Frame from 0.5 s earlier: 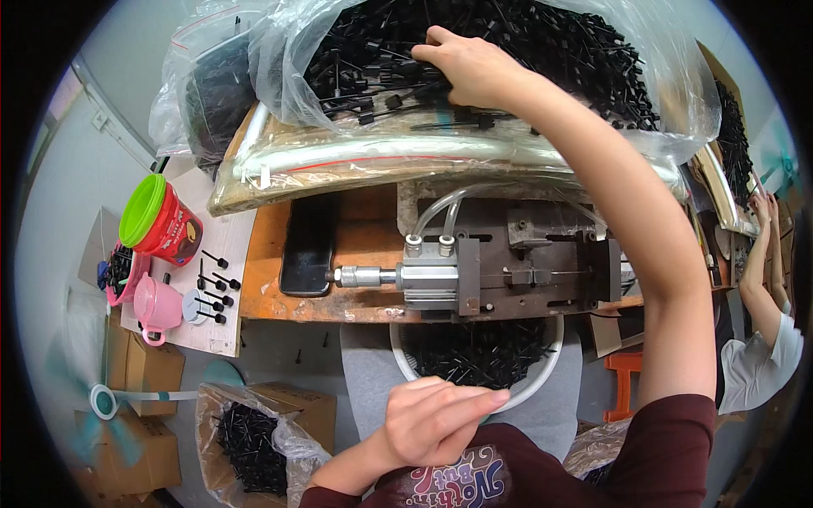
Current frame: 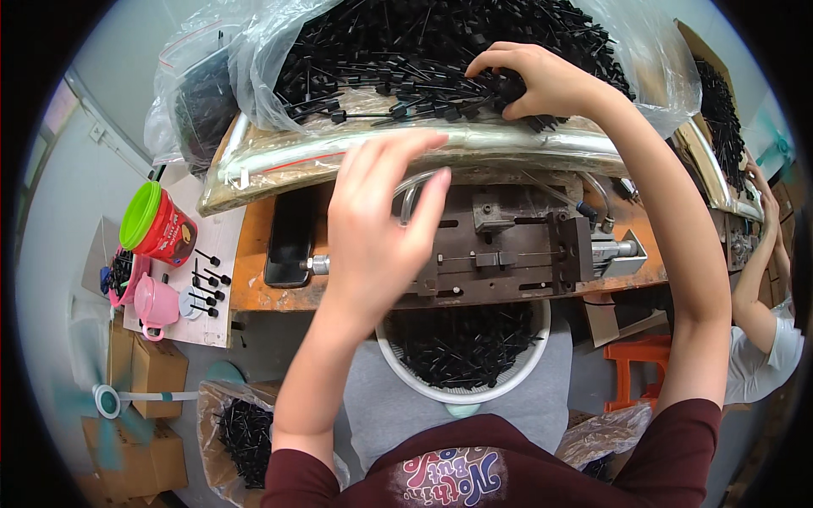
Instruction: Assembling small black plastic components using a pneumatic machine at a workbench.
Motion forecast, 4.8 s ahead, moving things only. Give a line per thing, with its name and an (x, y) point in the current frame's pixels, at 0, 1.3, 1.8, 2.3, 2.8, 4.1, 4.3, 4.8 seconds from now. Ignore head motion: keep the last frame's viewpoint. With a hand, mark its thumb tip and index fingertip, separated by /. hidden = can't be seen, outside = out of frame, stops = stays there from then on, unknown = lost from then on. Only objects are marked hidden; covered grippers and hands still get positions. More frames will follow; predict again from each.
bunch of black plastic pins: hidden (526, 66) (606, 85) (589, 229) (586, 246) (605, 268) (614, 282) (592, 310)
black plastic pin: hidden (465, 179) (497, 255) (498, 246) (503, 293) hidden hidden hidden
left hand: (440, 177)/(442, 145) (467, 204)/(467, 185) (497, 326)/(500, 306) (494, 315)/(500, 293) (514, 362)/(522, 330) (494, 321)/(503, 299) (497, 314)/(503, 292) (495, 316)/(500, 292)
right hand: (514, 108)/(476, 72) (526, 78)/(525, 56) (615, 74)/(610, 72) (616, 203)/(599, 193) (600, 227)/(586, 220) (601, 262)/(586, 260) (593, 278)/(587, 260) (584, 304)/(573, 272)

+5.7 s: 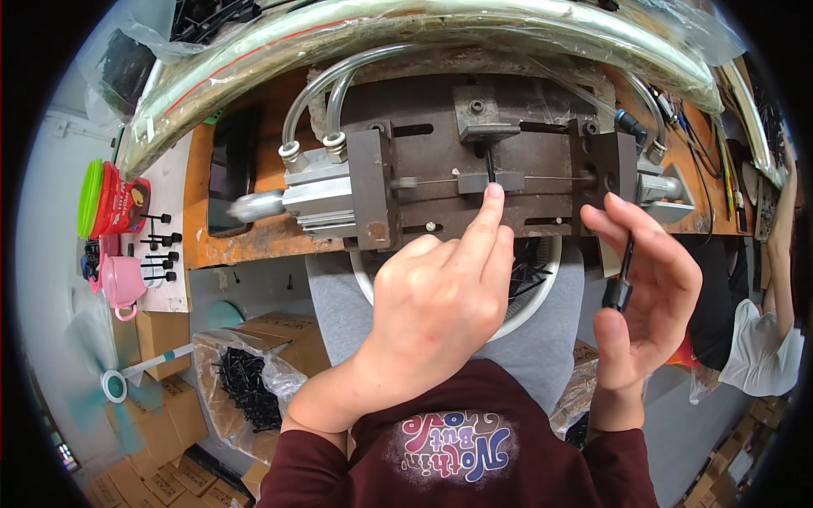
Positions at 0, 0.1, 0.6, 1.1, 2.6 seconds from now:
bunch of black plastic pins: (621, 277) (608, 268) (490, 168) (494, 194) hidden
black plastic pin: hidden hidden hidden outside (492, 172)
left hand: (493, 264)/(495, 231) (497, 268)/(498, 235) outside outside (501, 275)/(495, 251)
right hand: (574, 321)/(634, 229) (563, 308)/(614, 247) (498, 265)/(504, 249) (515, 241)/(531, 200) unknown

